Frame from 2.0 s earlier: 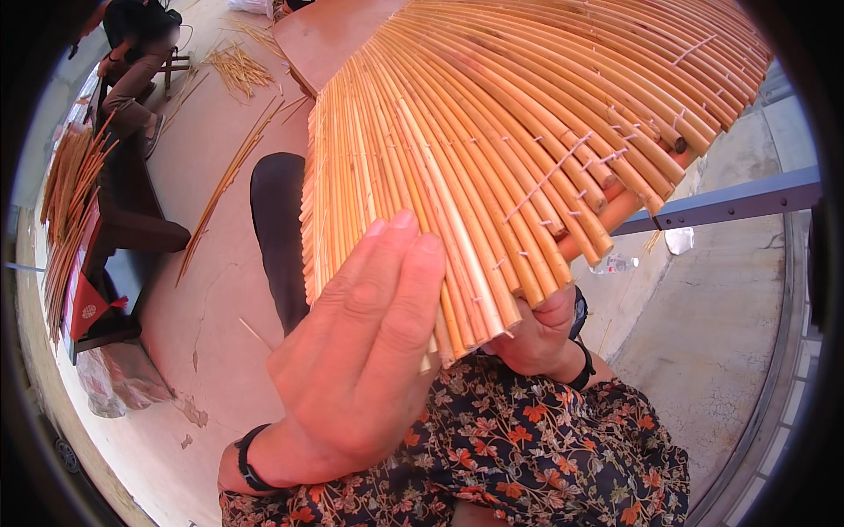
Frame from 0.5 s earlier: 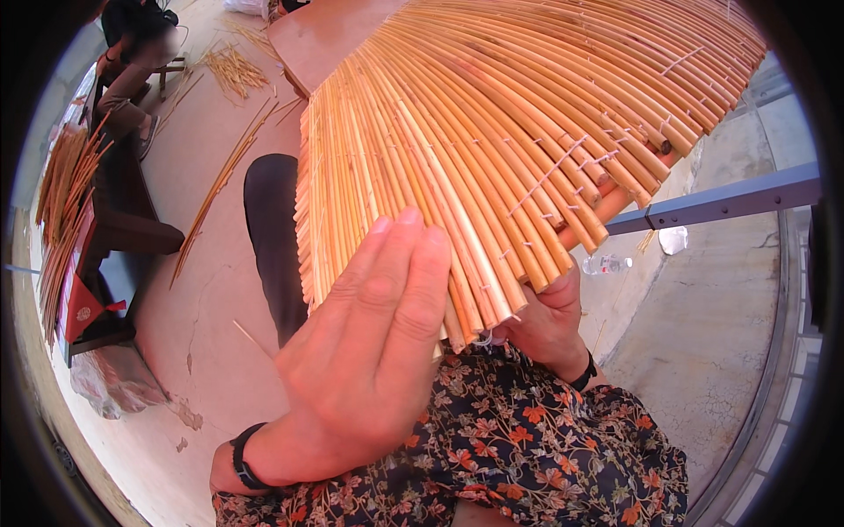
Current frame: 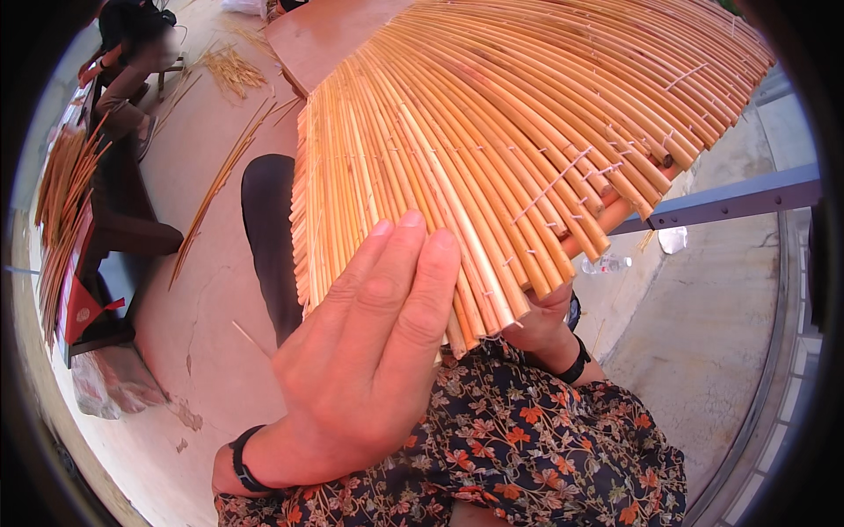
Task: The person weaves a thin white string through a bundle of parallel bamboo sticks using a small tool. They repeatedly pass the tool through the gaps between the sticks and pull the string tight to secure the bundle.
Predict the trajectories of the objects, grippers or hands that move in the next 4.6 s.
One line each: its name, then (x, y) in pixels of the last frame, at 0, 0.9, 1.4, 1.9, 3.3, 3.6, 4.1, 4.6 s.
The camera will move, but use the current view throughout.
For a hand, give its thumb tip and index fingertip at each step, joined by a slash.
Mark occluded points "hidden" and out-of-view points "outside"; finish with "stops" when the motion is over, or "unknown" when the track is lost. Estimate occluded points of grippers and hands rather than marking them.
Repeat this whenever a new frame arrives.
bamboo stick mat: (488, 137) (488, 142) (491, 145) (495, 136) (392, 148) (378, 146) (365, 150) (362, 142)
thin metal needle: hidden hidden hidden hidden hidden hidden (352, 189) (366, 165)
left hand: (413, 304)/(428, 231) (411, 313)/(428, 240) (411, 309)/(435, 245) (420, 304)/(447, 240) (325, 248)/(348, 220) (318, 248)/(341, 219) (321, 252)/(347, 218) (329, 270)/(342, 230)
right hand: (475, 292)/(470, 278) (479, 290)/(471, 299) (494, 287)/(485, 297) (546, 297)/(477, 215) (367, 255)/(369, 241) (354, 251)/(356, 241) (353, 199)/(359, 211) (383, 161)/(379, 174)

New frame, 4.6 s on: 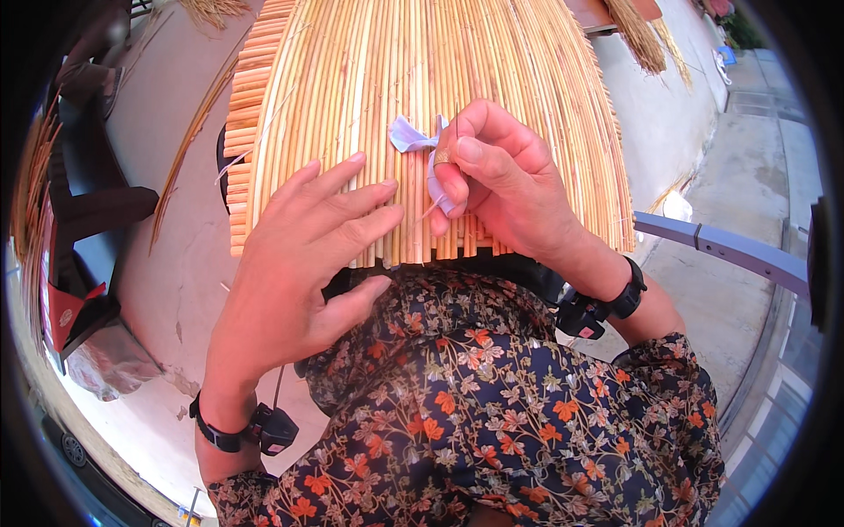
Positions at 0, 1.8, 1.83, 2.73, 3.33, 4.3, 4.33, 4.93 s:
bamboo stick mat: (419, 95) (429, 112) (432, 114) (435, 123) (437, 129) (425, 100) (423, 93) (732, 40)
thin metal needle: (438, 136) (453, 156) (450, 161) hidden hidden hidden hidden hidden
thin white string: (433, 207) (461, 214) (461, 213) (466, 242) (464, 245) (467, 249) (467, 249) hidden
left hand: (371, 263)/(391, 215) (354, 242)/(390, 201) (353, 239)/(391, 200) unknown
right hand: (466, 136)/(456, 151) (463, 173)/(475, 166) (463, 175)/(478, 167) (492, 251)/(458, 233) (497, 251)/(464, 234) (466, 237)/(460, 226) (468, 225)/(458, 217) unknown

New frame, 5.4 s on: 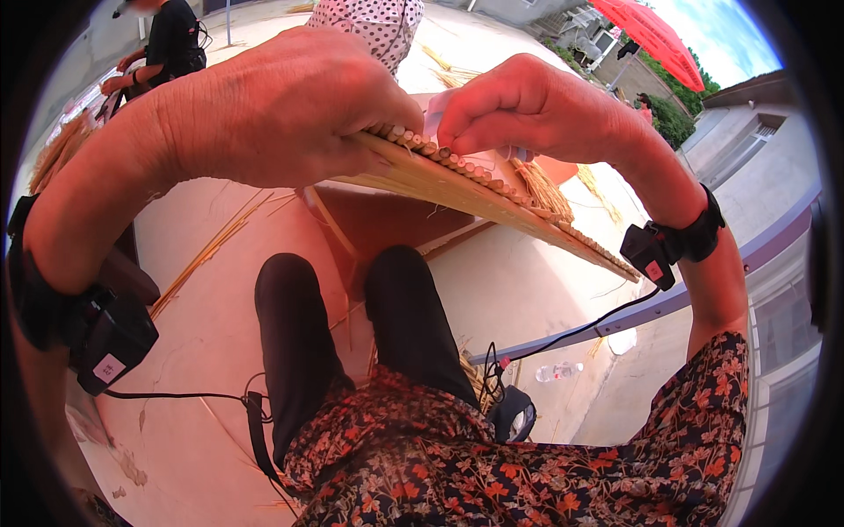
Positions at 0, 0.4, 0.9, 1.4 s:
bamboo stick mat: (468, 191) (438, 180) (409, 176) (414, 194)
thin white string: hidden hidden (481, 96) (452, 135)
left hand: (369, 153)/(399, 130) (367, 136)/(399, 104) (348, 129)/(372, 97) (331, 162)/(364, 126)
right hand: (463, 147)/(446, 147) (468, 115)/(445, 116) (459, 86)/(450, 95) (435, 125)/(431, 138)

